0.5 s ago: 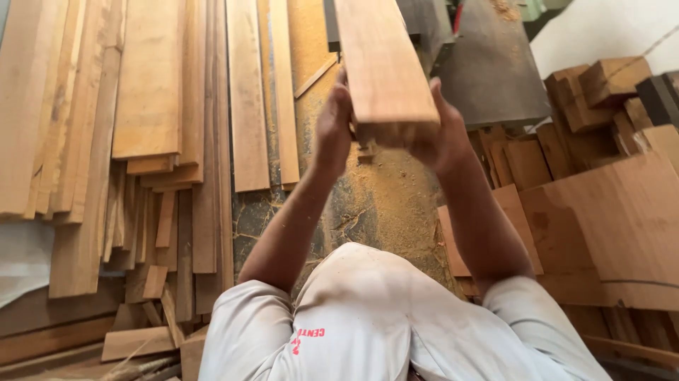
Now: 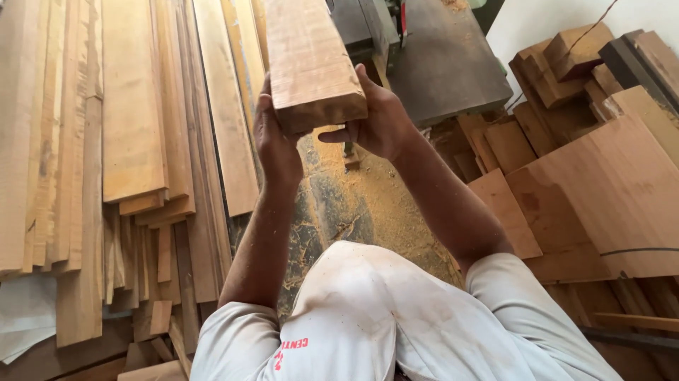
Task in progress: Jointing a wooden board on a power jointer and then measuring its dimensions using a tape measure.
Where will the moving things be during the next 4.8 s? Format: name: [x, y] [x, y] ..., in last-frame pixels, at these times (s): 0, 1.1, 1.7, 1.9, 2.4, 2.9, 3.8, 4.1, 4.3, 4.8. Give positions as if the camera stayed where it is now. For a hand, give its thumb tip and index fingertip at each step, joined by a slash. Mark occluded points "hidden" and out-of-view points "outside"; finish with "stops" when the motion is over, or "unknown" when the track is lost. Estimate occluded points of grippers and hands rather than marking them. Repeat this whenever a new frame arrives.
long wooden board: [308, 58] [284, 113] [288, 110] [282, 108] [266, 121] stops
left hand: [261, 100]/[273, 72] [334, 172]/[320, 160] [357, 206]/[351, 206] [350, 222]/[342, 218] [291, 295]/[281, 303] [286, 281]/[280, 287] [305, 290]/[302, 295] [324, 304]/[323, 307] [335, 303]/[341, 296] [350, 279]/[342, 275]
right hand: [364, 64]/[325, 75] [358, 160]/[357, 159] [371, 187]/[374, 177] [380, 182]/[381, 176] [388, 123]/[393, 122] [367, 89]/[370, 86] [295, 179]/[295, 167] [327, 245]/[322, 234] [343, 249]/[337, 239] [342, 241]/[341, 227]

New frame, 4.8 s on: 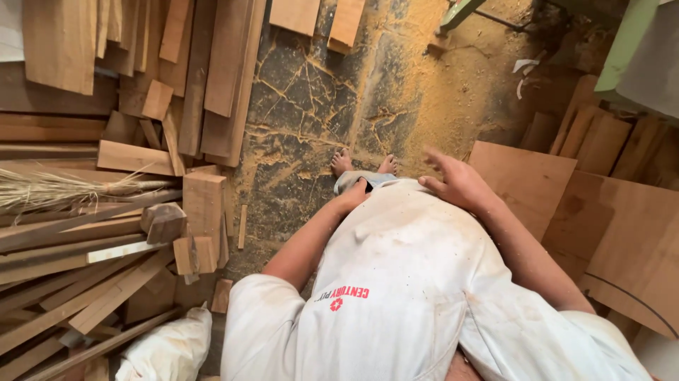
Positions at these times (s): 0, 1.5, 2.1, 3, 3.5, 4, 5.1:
blue and white tape measure: hidden [354, 169] [437, 103] [419, 110] [387, 180] [385, 198] [469, 194]
left hand: [375, 194]/[366, 183] [325, 163]/[337, 170] [428, 92]/[438, 100] [438, 110]/[412, 89] [406, 190]/[384, 142] [394, 202]/[391, 195] [473, 184]/[466, 174]
right hand: [421, 181]/[424, 161] [422, 124]/[417, 106] [446, 92]/[437, 89] [414, 121]/[424, 93] [401, 188]/[397, 157] [431, 195]/[436, 176] [466, 205]/[480, 188]

